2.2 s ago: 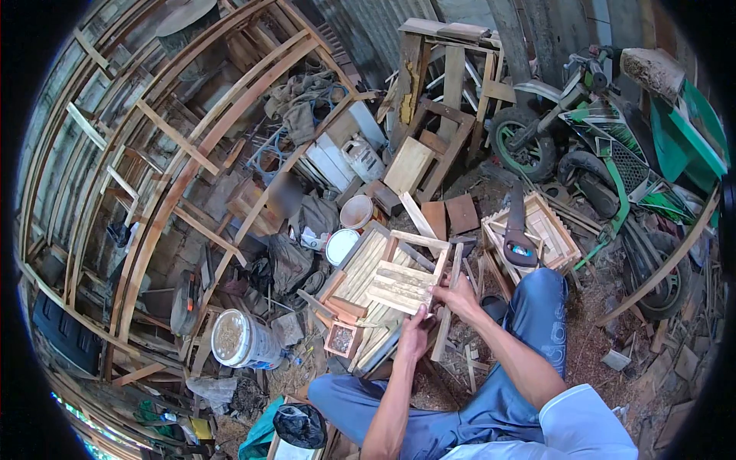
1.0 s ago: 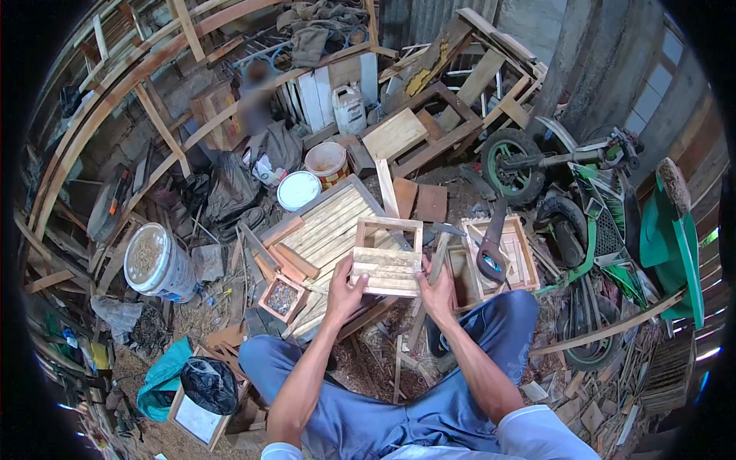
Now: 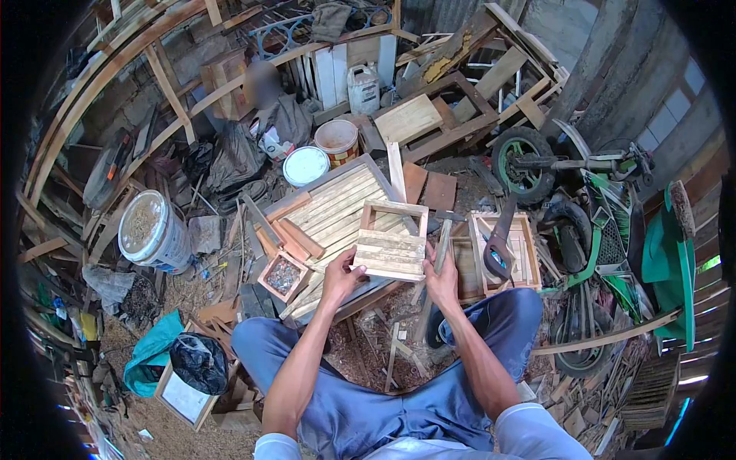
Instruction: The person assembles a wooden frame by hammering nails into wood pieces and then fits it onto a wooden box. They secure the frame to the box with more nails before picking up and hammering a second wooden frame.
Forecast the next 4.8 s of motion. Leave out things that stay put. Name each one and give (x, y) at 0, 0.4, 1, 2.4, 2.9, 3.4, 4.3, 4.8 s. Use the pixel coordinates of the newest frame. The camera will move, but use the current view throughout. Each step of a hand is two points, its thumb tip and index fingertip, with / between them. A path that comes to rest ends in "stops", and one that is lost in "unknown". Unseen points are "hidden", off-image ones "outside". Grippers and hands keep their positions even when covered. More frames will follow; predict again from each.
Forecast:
hammer with wooden handle: (437, 264) (446, 268) (440, 293) (436, 293) (439, 291) (437, 290) (436, 274) (437, 271)
left hand: (365, 268)/(357, 249) (375, 266)/(354, 243) (396, 266)/(395, 239) (404, 260)/(409, 236) unknown
right hand: (425, 262)/(433, 259) (435, 254)/(438, 258) (443, 270)/(435, 282) (438, 270)/(432, 282) (436, 271)/(429, 284) (437, 270)/(430, 283) (416, 269)/(430, 253) (420, 269)/(432, 255)

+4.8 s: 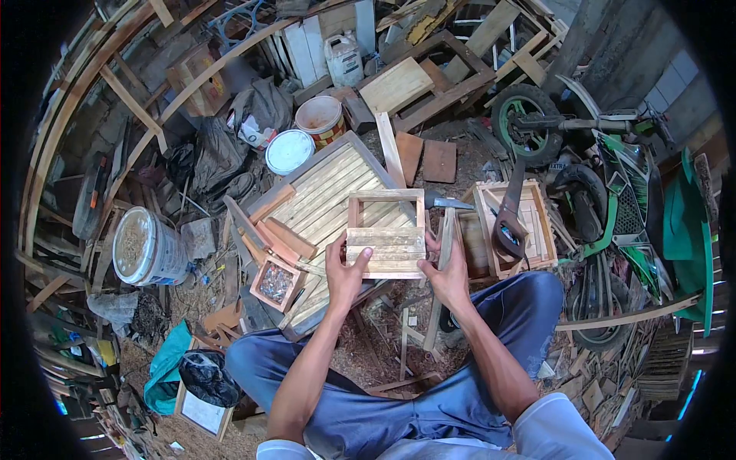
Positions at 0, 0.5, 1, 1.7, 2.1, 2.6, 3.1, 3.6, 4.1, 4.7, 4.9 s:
hammer with wooden handle: (443, 262) (441, 263) (439, 269) (365, 318) (361, 320) (363, 318) (364, 317) (368, 316) (373, 309) (379, 307) (377, 313)
left hand: (369, 251)/(348, 234) (369, 251)/(347, 234) (343, 289)/(334, 268) (275, 293)/(272, 290) (278, 286)/(277, 285) (273, 286)/(269, 279) (266, 279)/(265, 275) (336, 311)/(337, 309) (342, 310)/(343, 306) (345, 320)/(342, 312) (339, 315)/(335, 309)
right hand: (423, 262)/(436, 244) (422, 263)/(437, 244) (429, 249)/(438, 244) (344, 316)/(350, 298) (344, 316)/(350, 301) (351, 313)/(354, 297) (352, 314)/(357, 297) (346, 318)/(354, 302) (350, 309)/(359, 292) (352, 309)/(361, 290) (356, 309)/(362, 294)

